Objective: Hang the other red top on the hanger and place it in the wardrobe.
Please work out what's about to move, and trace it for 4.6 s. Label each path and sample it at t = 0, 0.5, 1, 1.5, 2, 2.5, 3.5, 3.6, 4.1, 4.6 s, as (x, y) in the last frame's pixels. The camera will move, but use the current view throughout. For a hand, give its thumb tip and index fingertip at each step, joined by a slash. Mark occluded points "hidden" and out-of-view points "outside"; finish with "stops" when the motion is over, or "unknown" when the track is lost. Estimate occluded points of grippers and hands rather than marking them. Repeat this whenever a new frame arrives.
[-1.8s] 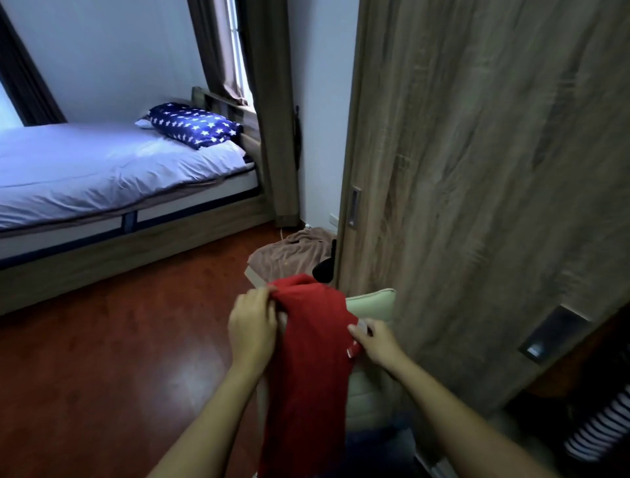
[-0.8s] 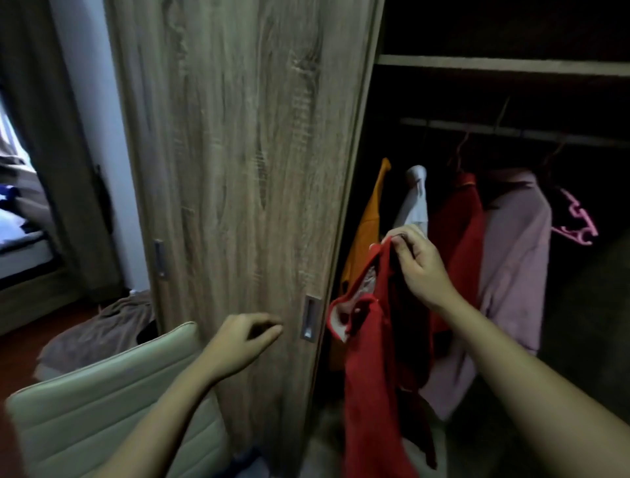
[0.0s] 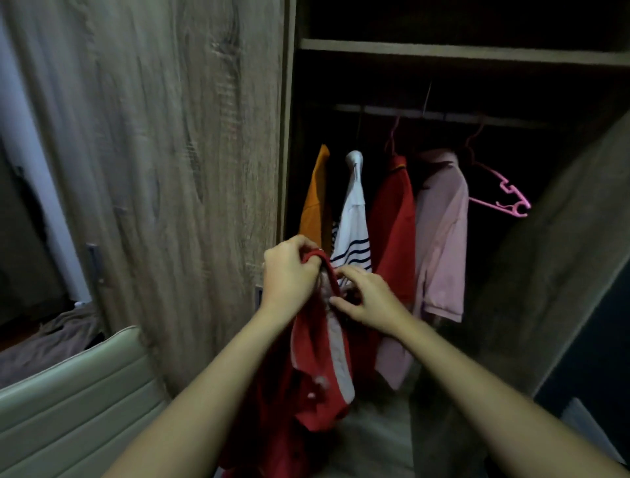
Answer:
red polo shirt: (300, 375) (221, 372) (270, 381) (377, 362) (529, 349) (556, 300) (502, 359) (493, 367) (454, 397) (413, 429)
pink plastic hanger: (487, 184) (487, 184) (487, 184) (487, 184) (487, 184) (485, 174) (476, 209) (448, 218) (388, 286) (367, 284)
left hand: (308, 252)/(314, 245) (170, 297)/(173, 281) (209, 260)/(208, 259) (316, 234)/(327, 237) (489, 188)/(495, 196) (526, 172)/(498, 185) (439, 210)/(446, 213) (407, 218)/(409, 227) (339, 283)/(344, 288) (297, 278)/(289, 264)
right hand: (324, 299)/(325, 275) (304, 255)/(277, 247) (354, 313)/(329, 298) (490, 277)/(455, 268) (545, 248)/(514, 247) (600, 231)/(562, 230) (540, 266)/(524, 250) (537, 278)/(522, 255) (466, 291)/(443, 262) (395, 267)/(420, 253)

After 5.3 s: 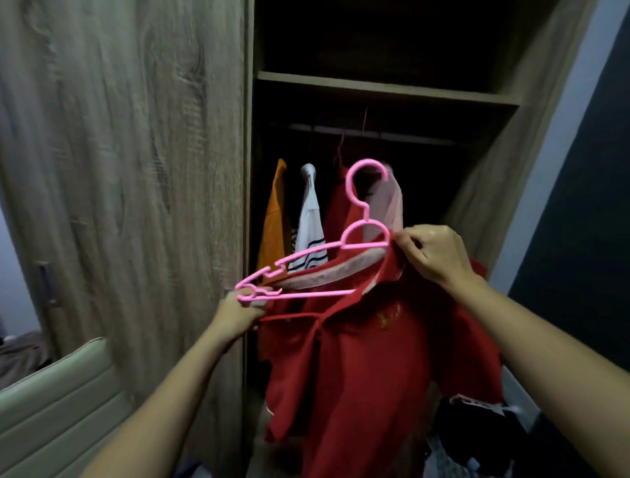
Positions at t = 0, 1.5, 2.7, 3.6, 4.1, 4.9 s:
red polo shirt: (374, 360) (327, 358) (417, 308) hidden hidden (442, 235)
pink plastic hanger: (362, 258) (331, 246) (438, 201) hidden hidden (425, 163)
left hand: (263, 312)/(266, 294) (275, 248)/(270, 246) (404, 223)/(402, 225) unknown
right hand: (394, 232)/(407, 248) (427, 267)/(413, 254) (413, 217)/(414, 224) unknown

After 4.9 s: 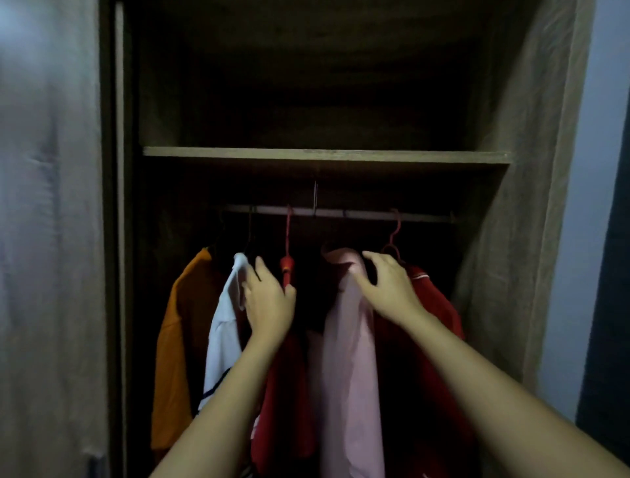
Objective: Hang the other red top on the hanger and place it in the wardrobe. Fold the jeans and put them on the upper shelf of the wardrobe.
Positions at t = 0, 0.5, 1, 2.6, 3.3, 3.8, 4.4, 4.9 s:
left hand: (282, 289)/(260, 266) (263, 329)/(252, 309) outside unknown
right hand: (348, 286)/(359, 262) (315, 329)/(312, 292) outside outside (29, 393)/(36, 406) (55, 242)/(54, 264) outside outside

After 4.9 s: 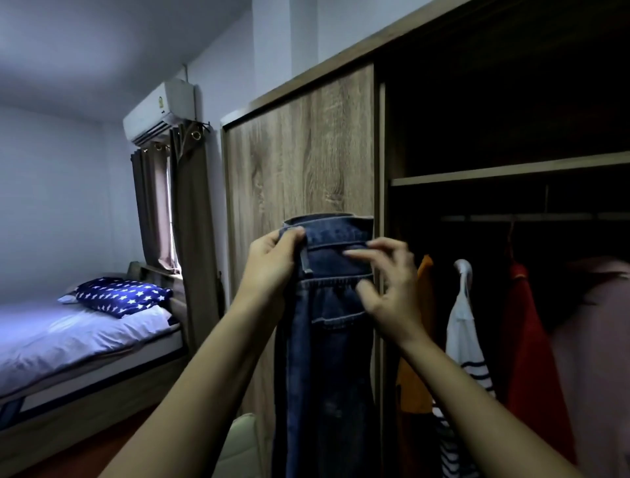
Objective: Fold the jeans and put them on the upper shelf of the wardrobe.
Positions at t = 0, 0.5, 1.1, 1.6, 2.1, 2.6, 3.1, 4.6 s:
blue jeans: (327, 355) (323, 429) (315, 425) (327, 447) (312, 450) (333, 423) (333, 427) (321, 458)
left hand: (303, 230)/(318, 238) (277, 226)/(269, 223) (263, 225)/(259, 214) (265, 324)/(298, 349) (257, 318)/(258, 320) (293, 327)/(273, 290) (292, 325)/(286, 302) (250, 343)/(240, 304)
right hand: (360, 277)/(346, 250) (350, 265)/(353, 268) (378, 391)/(377, 380) (374, 314)/(369, 312) (398, 331)/(392, 325) (397, 328)/(409, 281) (397, 430)/(403, 390) (407, 346)/(379, 354)

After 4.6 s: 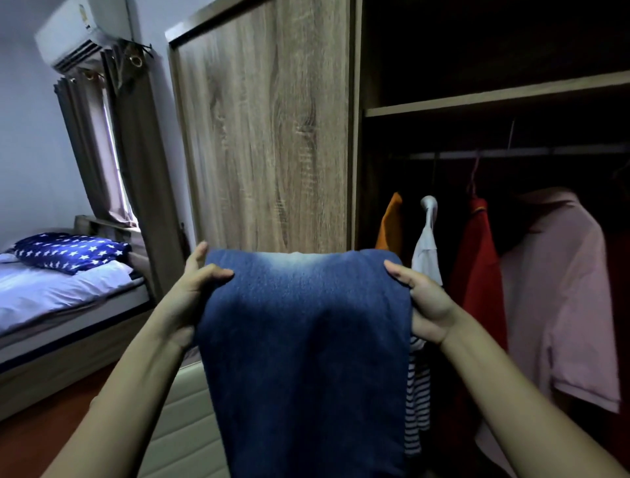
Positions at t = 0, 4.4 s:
blue jeans: (307, 355) (321, 332)
left hand: (226, 271)/(211, 236) (242, 259)/(224, 229)
right hand: (382, 264)/(356, 274) (407, 215)/(413, 212)

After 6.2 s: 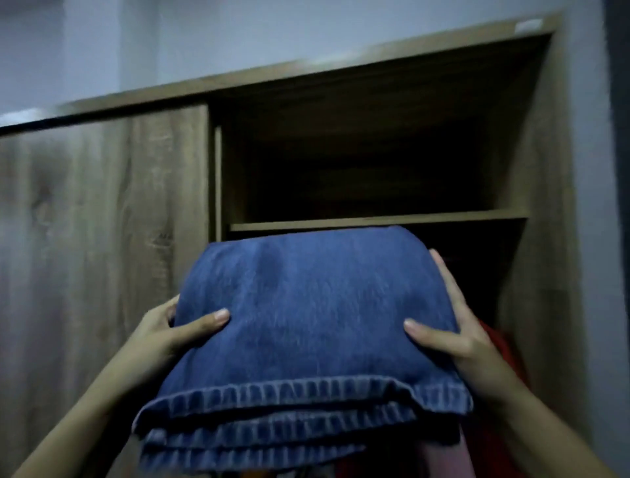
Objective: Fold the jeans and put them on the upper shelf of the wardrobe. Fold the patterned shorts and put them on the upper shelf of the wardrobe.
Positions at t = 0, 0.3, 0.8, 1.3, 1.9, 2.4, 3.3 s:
blue jeans: (310, 340) (370, 237) (396, 211) (397, 211) (424, 177) (441, 192) (452, 208)
left hand: (235, 323)/(229, 304) (307, 216)/(297, 209) (331, 176)/(322, 195) (350, 229)/(361, 202) (386, 197)/(396, 169) (420, 198)/(416, 190) (287, 333)/(278, 309)
right hand: (405, 333)/(424, 247) (446, 223)/(466, 160) (448, 186)/(455, 174) (427, 222)/(431, 158) (464, 182)/(449, 161) (464, 191)/(456, 177) (330, 321)/(335, 283)

